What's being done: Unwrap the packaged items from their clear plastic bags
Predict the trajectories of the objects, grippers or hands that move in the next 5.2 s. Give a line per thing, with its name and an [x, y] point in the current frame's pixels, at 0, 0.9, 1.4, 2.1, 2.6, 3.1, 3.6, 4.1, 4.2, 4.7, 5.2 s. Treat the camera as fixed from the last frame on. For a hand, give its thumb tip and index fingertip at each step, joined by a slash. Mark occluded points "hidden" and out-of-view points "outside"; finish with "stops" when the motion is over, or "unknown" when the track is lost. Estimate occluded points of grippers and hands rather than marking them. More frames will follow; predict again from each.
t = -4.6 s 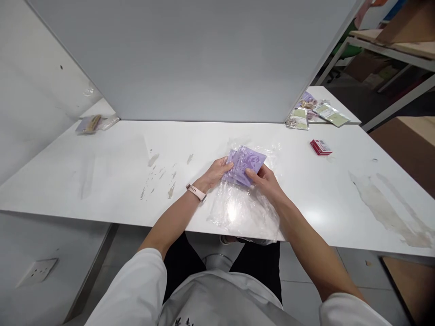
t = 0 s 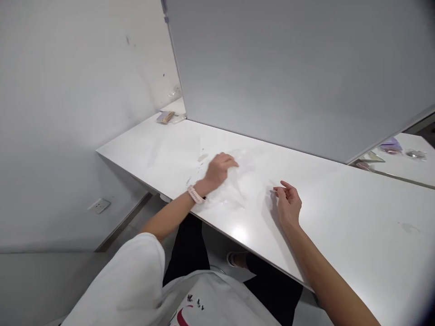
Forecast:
large clear plastic bag: [228, 181] [203, 169] [201, 168] [203, 162] [196, 160] [203, 165] [203, 165] [211, 166] [210, 164] [225, 150] [222, 142]
purple and gold packet in clear wrap: [167, 117] [167, 117] [167, 117] [168, 115] [168, 144] [156, 149] [263, 183] [253, 186] stops
small clear plastic bag: hidden hidden hidden hidden [173, 140] [155, 140] [280, 183] [270, 191] stops
left hand: [224, 165]/[237, 169] [185, 151]/[190, 153] [183, 122]/[183, 114] [175, 116]/[168, 113] [166, 148]/[166, 139] [159, 153]/[152, 143] [259, 196]/[270, 179] [213, 184]/[204, 162] [211, 179]/[196, 158] [224, 159]/[212, 140] [217, 149]/[217, 148]
right hand: [278, 189]/[279, 182] [203, 160]/[203, 156] [200, 157]/[199, 152] [200, 157]/[198, 151] [209, 147]/[213, 142] [272, 191]/[276, 187] [325, 194]/[323, 189] [317, 193]/[318, 188] [314, 192]/[315, 188] [309, 191]/[312, 186] [308, 191]/[311, 186]

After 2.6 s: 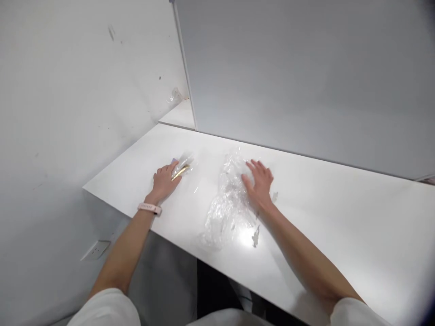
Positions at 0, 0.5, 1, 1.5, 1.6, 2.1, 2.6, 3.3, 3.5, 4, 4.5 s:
large clear plastic bag: [231, 199] [247, 210] [247, 210] [257, 211] [251, 204] [262, 176] [253, 164] [264, 186] [256, 189] [249, 188] [246, 192]
purple and gold packet in clear wrap: [178, 169] [168, 185] [332, 227] [316, 230] stops
small clear plastic bag: [185, 164] [168, 175] [364, 229] [347, 239] stops
left hand: [179, 177]/[176, 163] [176, 193]/[163, 178] [335, 250]/[345, 223] [263, 235]/[244, 202] [255, 224]/[229, 194] [261, 188]/[242, 163] [246, 173]/[244, 171] [258, 205]/[256, 188] [264, 212]/[262, 200] [237, 187]/[241, 179] [235, 202]/[238, 198]
right hand: [244, 177]/[244, 167] [347, 237]/[342, 225] outside/[419, 230] [424, 244]/[412, 230] [420, 243]/[410, 230] [413, 241]/[406, 229] [411, 241]/[404, 229] [405, 243]/[400, 229] [404, 245]/[397, 230] [406, 247]/[397, 231] [310, 288]/[293, 277]

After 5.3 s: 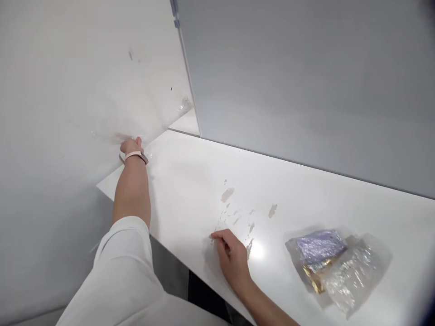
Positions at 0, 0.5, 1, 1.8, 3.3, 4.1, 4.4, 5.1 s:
large clear plastic bag: [200, 148] [186, 128] [145, 167] stops
purple and gold packet in clear wrap: [319, 254] [319, 254] [319, 254] [330, 264] [273, 205] stops
small clear plastic bag: [353, 274] [353, 274] [353, 274] [395, 301] [389, 279] [396, 279] [387, 270] [371, 274]
small brown trinket packet: hidden hidden hidden hidden [401, 263] outside [403, 265] [423, 271]

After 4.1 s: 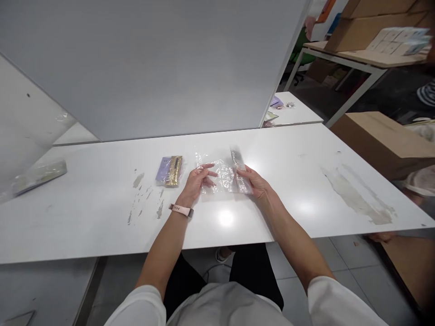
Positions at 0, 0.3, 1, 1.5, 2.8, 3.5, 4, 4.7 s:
small clear plastic bag: [221, 176] [220, 174] [218, 181] [221, 182] [219, 185] [223, 184] [237, 188] [237, 188]
small brown trinket packet: [237, 161] [231, 169] [238, 167] [237, 167] [238, 169] [235, 166] [213, 176] [219, 178]
left hand: [212, 169]/[215, 167] [218, 174]/[222, 172] [206, 176]/[209, 172] [206, 175]/[209, 158] [225, 186]/[222, 175] [230, 192]/[224, 175] [225, 176]/[226, 170] [222, 178]/[217, 163]
right hand: [236, 171]/[232, 166] [231, 185]/[233, 163] [250, 176]/[242, 162] [232, 184]/[233, 172] [238, 178]/[238, 165] [236, 167]/[233, 162] [223, 171]/[216, 169] [221, 175]/[217, 176]

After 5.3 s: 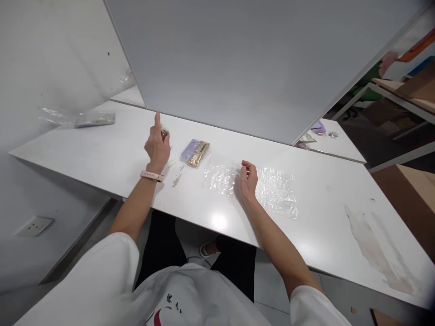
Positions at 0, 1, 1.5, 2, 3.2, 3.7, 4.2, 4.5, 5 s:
small clear plastic bag: [251, 186] [262, 189] [235, 182] [226, 174] [226, 182] [232, 178] [237, 167] [269, 166] [362, 132]
small brown trinket packet: [164, 135] [151, 147] stops
left hand: [169, 137]/[158, 115] [254, 204]/[258, 190] [217, 156]/[217, 148] [256, 199]/[262, 195] [222, 177]/[220, 162] [230, 167]/[222, 157] [238, 168]/[238, 159] [246, 178]/[246, 167] [248, 178]/[251, 176]
right hand: [245, 167]/[242, 163] [293, 192]/[297, 201] [264, 177]/[260, 175] unknown

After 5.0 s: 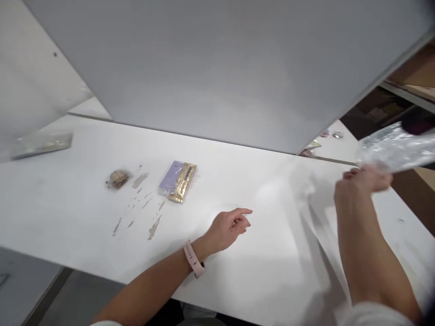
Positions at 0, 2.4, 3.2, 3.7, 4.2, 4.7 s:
purple and gold packet in clear wrap: [178, 181] [178, 181] [182, 180] [223, 201] [243, 212] [236, 214]
small clear plastic bag: [396, 149] [117, 174] stops
small brown trinket packet: [119, 178] [335, 144] hidden hidden hidden hidden
left hand: [249, 222]/[253, 213] [236, 213]/[243, 205] [185, 181]/[176, 170] [221, 196]/[220, 181] [232, 217]/[235, 205] [229, 217]/[224, 188]
right hand: [370, 150]/[353, 145] [358, 137]/[339, 137] [281, 230]/[278, 222] [236, 204]/[239, 190] [250, 212]/[243, 201] [236, 223]/[236, 207]

